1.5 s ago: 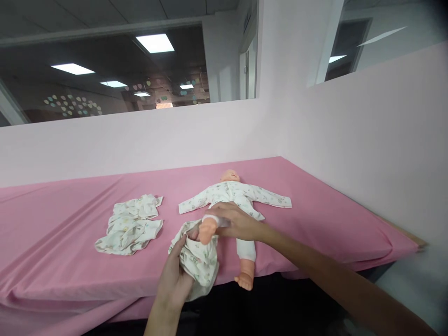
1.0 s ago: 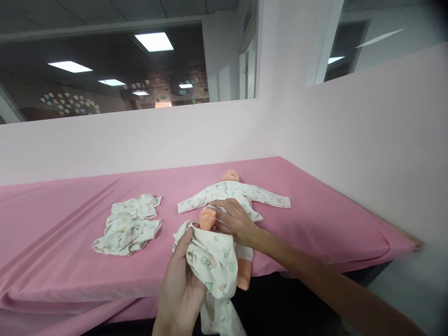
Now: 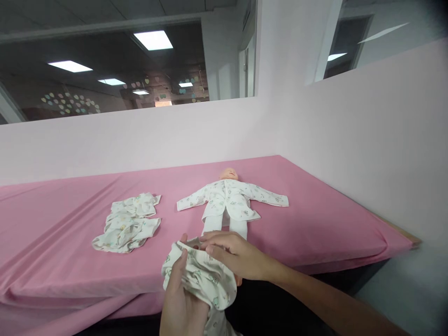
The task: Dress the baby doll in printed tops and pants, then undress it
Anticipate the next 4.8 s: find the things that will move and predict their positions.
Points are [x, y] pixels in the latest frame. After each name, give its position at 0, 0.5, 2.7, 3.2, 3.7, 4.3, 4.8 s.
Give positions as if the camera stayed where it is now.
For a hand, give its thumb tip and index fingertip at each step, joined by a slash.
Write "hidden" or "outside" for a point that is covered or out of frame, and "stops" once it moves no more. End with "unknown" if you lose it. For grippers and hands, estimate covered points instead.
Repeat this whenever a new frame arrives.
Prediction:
white printed baby pants: [205, 278] [188, 270] [223, 272] [215, 279] [227, 258] [230, 268] [235, 259]
left hand: [192, 251]/[194, 236] [204, 257]/[202, 240] [207, 262]/[203, 247] [238, 231]/[235, 228] [223, 219]/[215, 221] [218, 205]/[210, 210] [214, 205]/[209, 210]
right hand: [207, 254]/[199, 263] [213, 277]/[201, 266] [233, 295]/[227, 294] [230, 333]/[219, 332] [252, 260]/[254, 266] [247, 291]/[230, 275] [259, 270]/[258, 278]

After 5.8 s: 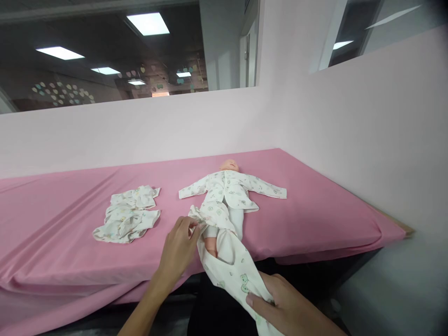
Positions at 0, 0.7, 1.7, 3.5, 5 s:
white printed baby pants: [228, 261] [231, 261] [232, 261] [233, 226] [229, 227]
left hand: [201, 226]/[200, 231] [202, 236]/[202, 244] [217, 240]/[208, 227] unknown
right hand: [249, 296]/[247, 305] [247, 294]/[248, 304] [249, 275]/[260, 275] [261, 221]/[255, 207] unknown

